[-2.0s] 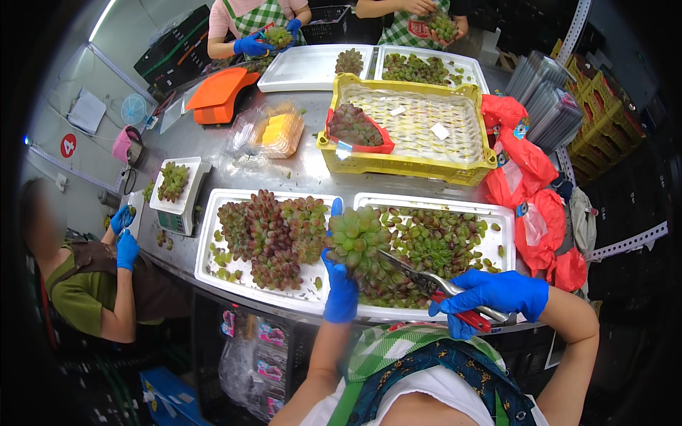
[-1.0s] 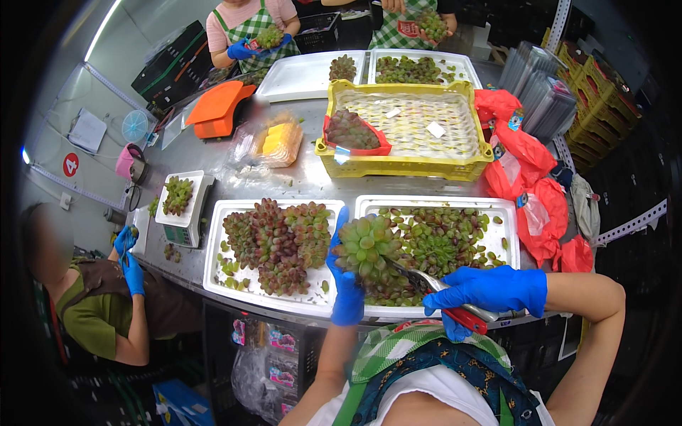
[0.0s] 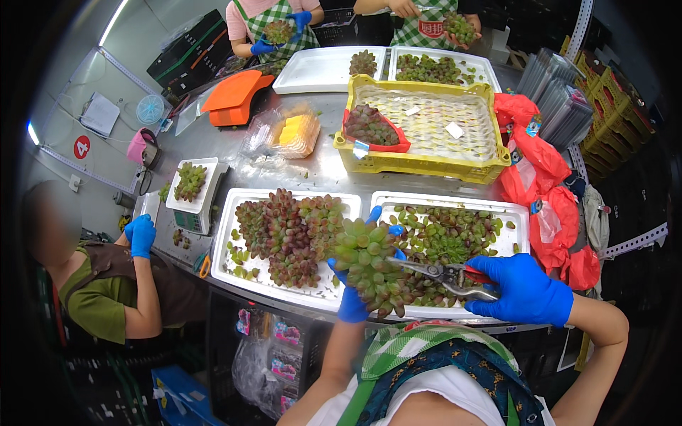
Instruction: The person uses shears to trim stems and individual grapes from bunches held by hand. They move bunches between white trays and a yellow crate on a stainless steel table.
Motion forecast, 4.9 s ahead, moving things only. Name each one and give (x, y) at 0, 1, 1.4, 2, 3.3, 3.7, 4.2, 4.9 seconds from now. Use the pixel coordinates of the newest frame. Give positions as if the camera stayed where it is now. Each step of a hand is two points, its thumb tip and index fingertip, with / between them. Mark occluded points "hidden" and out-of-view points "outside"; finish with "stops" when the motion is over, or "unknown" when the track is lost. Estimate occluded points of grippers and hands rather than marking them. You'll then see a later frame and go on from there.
green and red grape bunch: (370, 264) hidden hidden (387, 263) (378, 261) (387, 260) (387, 257) hidden
red-handled pruning shears: (450, 275) (444, 265) (441, 264) (441, 264) (470, 250) (449, 271) (442, 262) (451, 256)
right hand: (468, 308)/(471, 271) (469, 296)/(478, 263) (466, 295)/(473, 264) (467, 296)/(475, 260) (481, 285)/(488, 252) (461, 305)/(475, 276) (461, 298)/(477, 267) (468, 292)/(475, 252)

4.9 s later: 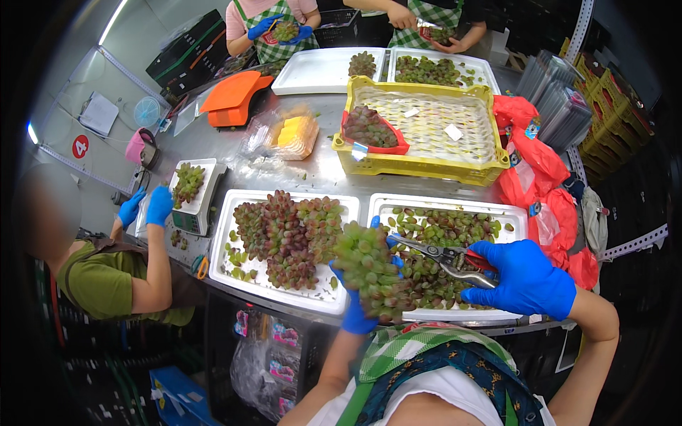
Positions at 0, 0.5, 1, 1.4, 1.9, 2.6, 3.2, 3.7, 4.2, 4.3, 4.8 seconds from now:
green and red grape bunch: hidden hidden hidden (403, 248) (422, 250) (378, 243) (377, 237) (398, 245) (414, 248) (427, 247) (431, 244)
red-handled pruning shears: (450, 259) (443, 251) (421, 238) (435, 231) (448, 220) (462, 237) (449, 249) (448, 238) (450, 239) (465, 278) (473, 280)
right hand: (467, 295)/(474, 255) (448, 289)/(457, 249) (415, 283)/(426, 234) (425, 261)/(430, 234) (451, 252)/(443, 247) (459, 262)/(447, 247) (447, 277)/(437, 262) (453, 264)/(432, 257) (453, 262)/(434, 257) (456, 262)/(439, 256) (462, 265)/(440, 254)

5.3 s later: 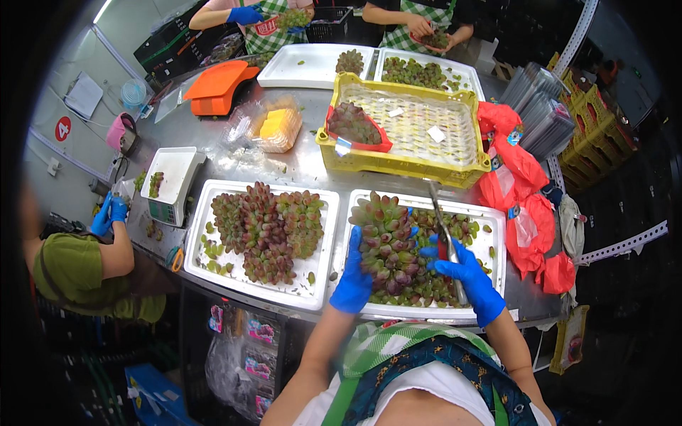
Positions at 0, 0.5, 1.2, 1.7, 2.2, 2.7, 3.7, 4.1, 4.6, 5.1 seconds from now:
green and red grape bunch: (385, 241) (379, 243) (389, 256) (393, 239) (385, 219) (386, 225) (390, 234) (407, 240) (412, 242) (398, 246)
red-handled pruning shears: (442, 229) (449, 258) (442, 284) (449, 272) (461, 258) (449, 258) (465, 247) (437, 223) (436, 223) (430, 226)
left hand: (362, 223)/(392, 210) (348, 225)/(379, 207) (359, 236)/(399, 227) (366, 223)/(398, 212) (362, 201)/(387, 187) (361, 208)/(388, 195) (363, 219)/(386, 203) (383, 223)/(387, 206) (397, 243)/(384, 208) (378, 245)/(383, 231)
right hand: (435, 266)/(432, 241) (461, 288)/(463, 243) (473, 297)/(468, 269) (475, 289)/(467, 258) (486, 278)/(481, 246) (475, 276)/(473, 248) (469, 280)/(472, 236) (434, 245)/(426, 235) (438, 244)/(432, 243) (426, 261)/(416, 234)

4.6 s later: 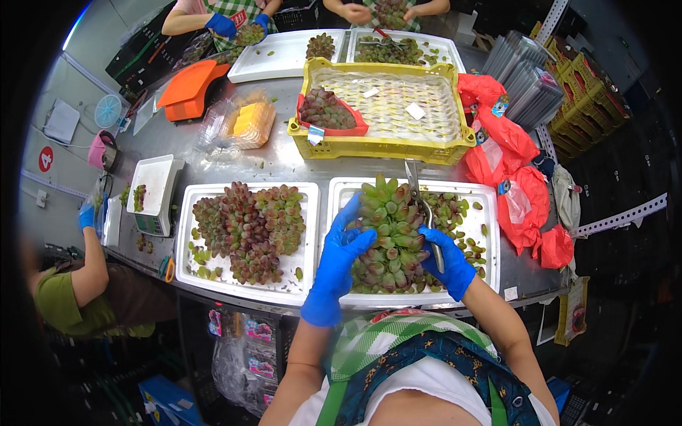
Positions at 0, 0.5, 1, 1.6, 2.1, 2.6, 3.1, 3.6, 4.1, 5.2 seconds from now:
green and red grape bunch: (392, 232) (378, 237) (394, 245) (387, 239) (315, 235) (236, 271) (206, 261) (211, 256) (204, 254) (204, 254)
red-handled pruning shears: (419, 208) (411, 212) (426, 216) (412, 214) (401, 199) (419, 226) (418, 223) (414, 227) (412, 232) (421, 238)
red grape wrapper: (332, 121) (332, 121) (332, 121) (332, 121) (332, 121) (332, 121) (332, 121) (332, 121) (332, 121) (351, 103)
left hand: (376, 235)/(360, 198) (357, 237)/(363, 221) (401, 266)/(362, 209) (349, 226)/(368, 220) (292, 229)/(317, 204) (213, 282)/(221, 257) (192, 262)/(199, 251) (193, 254)/(194, 250) (341, 267)/(330, 249) (349, 268)/(345, 252)
right hand: (422, 229)/(417, 228) (410, 249)/(398, 221) (421, 259)/(407, 224) (418, 238)/(406, 235) (410, 226)/(381, 214) (424, 239)/(401, 237) (422, 240)/(398, 237) (420, 244)/(397, 240) (415, 255)/(427, 223) (368, 97)/(363, 100)

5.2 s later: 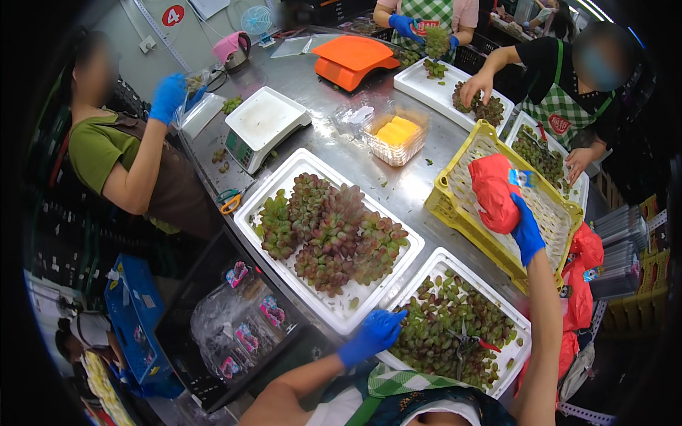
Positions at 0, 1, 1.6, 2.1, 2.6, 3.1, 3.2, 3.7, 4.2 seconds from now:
red grape wrapper: (497, 192) (481, 341) (568, 355) (559, 353) (559, 353) (559, 353) (559, 353) (561, 350) hidden
bundle of red grape wrappers: (575, 288) (575, 288) (575, 288) (575, 288) (575, 288) (566, 312) (568, 309) (561, 323) (555, 336)
flattened red grape wrapper: hidden (523, 206) (523, 206) (523, 206) (523, 206) (527, 208) (521, 205) (561, 274) hidden
red wrapper with clear window: hidden (552, 303) (552, 303) (552, 303) (552, 303) (552, 303) (552, 303) (536, 314) (511, 352)
left hand: (397, 325)/(406, 312) (458, 333)/(474, 319) (448, 339)/(464, 317) (427, 331)/(436, 307) (486, 301)/(507, 271) (526, 225)/(537, 183) (539, 217)/(540, 181) (561, 313)/(563, 298) (549, 330)/(548, 328)
right hand: (513, 198)/(505, 194) (489, 353)/(499, 335) (559, 360)/(579, 364) (512, 363)/(530, 356) (518, 369)/(541, 361) (517, 389)/(541, 394) (515, 380)/(542, 384) (517, 370)/(541, 381) (549, 352)/(569, 362)

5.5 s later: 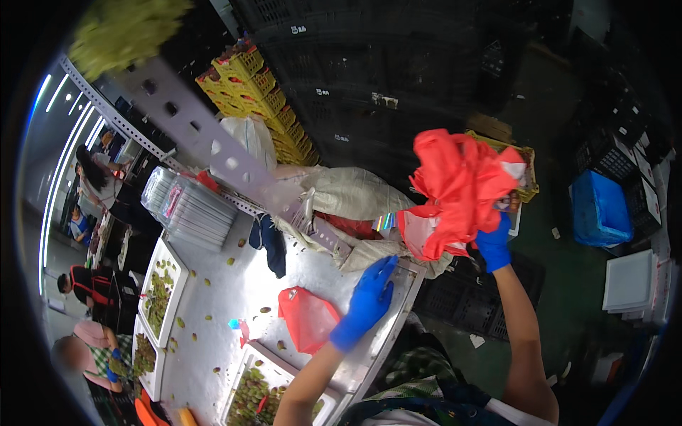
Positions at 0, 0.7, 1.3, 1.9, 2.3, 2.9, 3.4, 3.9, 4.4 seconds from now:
bundle of red grape wrappers: (460, 192) (365, 242) (357, 259) (360, 220) (360, 220) (360, 220) (360, 220) hidden hidden
red wrapper with clear window: (309, 319) (309, 319) (309, 319) (309, 319) (309, 319) (371, 300) (367, 217) hidden hidden
left hand: (390, 282)/(390, 259) (395, 267)/(377, 244) (399, 274)/(384, 255) (398, 267)/(383, 252) (394, 285)/(373, 256) (385, 323)/(368, 301) (347, 365)/(321, 344) outside outside
right hand: (470, 217)/(473, 205) (369, 256)/(371, 256) (363, 276)/(361, 277) (355, 201)/(352, 183) (383, 230)/(372, 207) (378, 317)/(367, 288) (375, 232)/(377, 224) (381, 182)/(381, 180) (288, 375)/(276, 365)

